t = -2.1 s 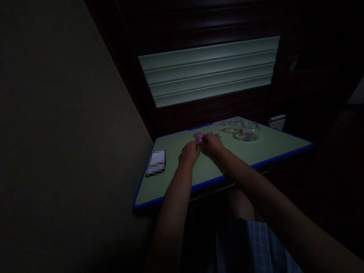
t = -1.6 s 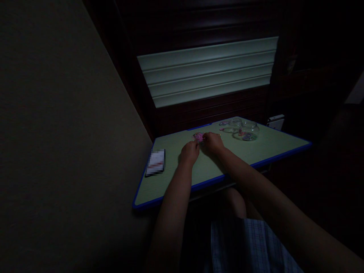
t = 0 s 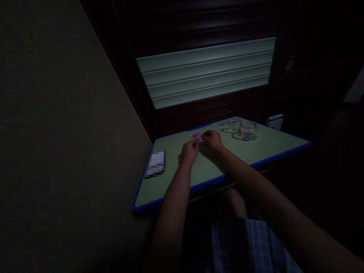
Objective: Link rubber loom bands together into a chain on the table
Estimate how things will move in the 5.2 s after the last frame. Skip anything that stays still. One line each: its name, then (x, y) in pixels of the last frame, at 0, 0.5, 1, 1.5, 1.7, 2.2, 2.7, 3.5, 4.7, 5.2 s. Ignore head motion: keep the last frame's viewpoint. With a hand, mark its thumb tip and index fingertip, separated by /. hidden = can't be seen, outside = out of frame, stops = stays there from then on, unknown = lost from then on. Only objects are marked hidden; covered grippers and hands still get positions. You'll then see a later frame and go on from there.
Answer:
left hand: (198, 145)/(199, 145) (194, 140)/(194, 140) stops
right hand: (203, 136)/(202, 136) (202, 135)/(203, 136) (199, 138)/(201, 138) (198, 138)/(199, 139) (198, 137)/(198, 139) (196, 135)/(197, 143) (196, 139)/(199, 142) stops

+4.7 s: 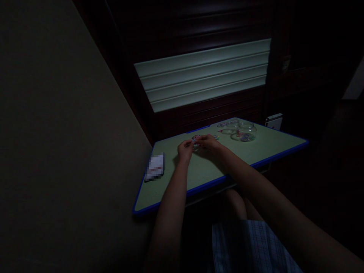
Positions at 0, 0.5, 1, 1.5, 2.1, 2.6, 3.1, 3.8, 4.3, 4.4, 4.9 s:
small rubber loom band: (195, 143) (194, 141) (206, 131) hidden hidden hidden hidden hidden hidden hidden hidden
left hand: (194, 142)/(192, 141) (194, 143)/(194, 142) (195, 145)/(197, 145) stops
right hand: (194, 141)/(196, 142) (195, 141)/(196, 142) (207, 131)/(205, 132) (245, 122)/(243, 122) (249, 122)/(247, 122) (232, 127)/(230, 127) (199, 145)/(203, 142) (202, 145)/(202, 145) stops

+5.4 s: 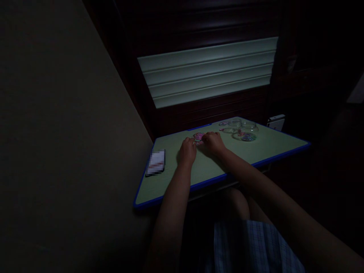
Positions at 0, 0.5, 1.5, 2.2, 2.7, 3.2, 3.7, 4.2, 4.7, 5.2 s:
right hand: (203, 141)/(203, 141) (210, 137)/(207, 137) (245, 122)/(242, 121) (247, 123)/(246, 122) (227, 131)/(225, 130) (207, 139)/(206, 140) (207, 142)/(206, 140) (207, 144)/(208, 145) (208, 144)/(210, 144) (207, 142)/(206, 143)

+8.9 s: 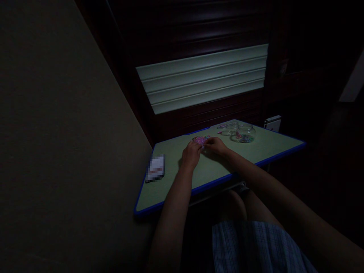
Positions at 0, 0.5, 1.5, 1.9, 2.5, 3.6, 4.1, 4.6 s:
right hand: (204, 145)/(204, 147) (206, 143)/(205, 143) (204, 141)/(204, 143) (202, 147)/(202, 146) (204, 146)/(202, 146) (244, 125)/(242, 123) (251, 125)/(248, 124) (244, 125)/(241, 124)

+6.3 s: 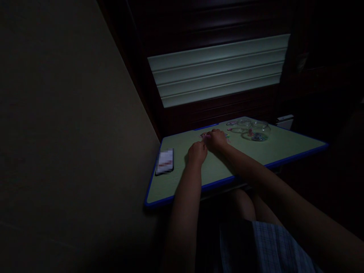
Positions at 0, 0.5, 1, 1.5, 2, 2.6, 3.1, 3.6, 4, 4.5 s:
pink rubber loom band: hidden hidden (214, 137) (210, 142) (211, 142) (211, 143) (211, 143) (212, 141) (211, 144) (211, 144)
left hand: (205, 146)/(205, 147) (205, 146)/(204, 147) (205, 144)/(205, 147) (207, 143)/(207, 143) (209, 143)/(210, 141) (211, 144)/(211, 143) stops
right hand: (207, 137)/(208, 136) (208, 139)/(208, 138) (212, 135)/(213, 136) (212, 141)/(212, 142) (212, 142)/(211, 143) (211, 144)/(211, 145) (211, 144)/(211, 145) (214, 138)/(213, 141) (211, 144)/(210, 145) (212, 145)/(212, 146)

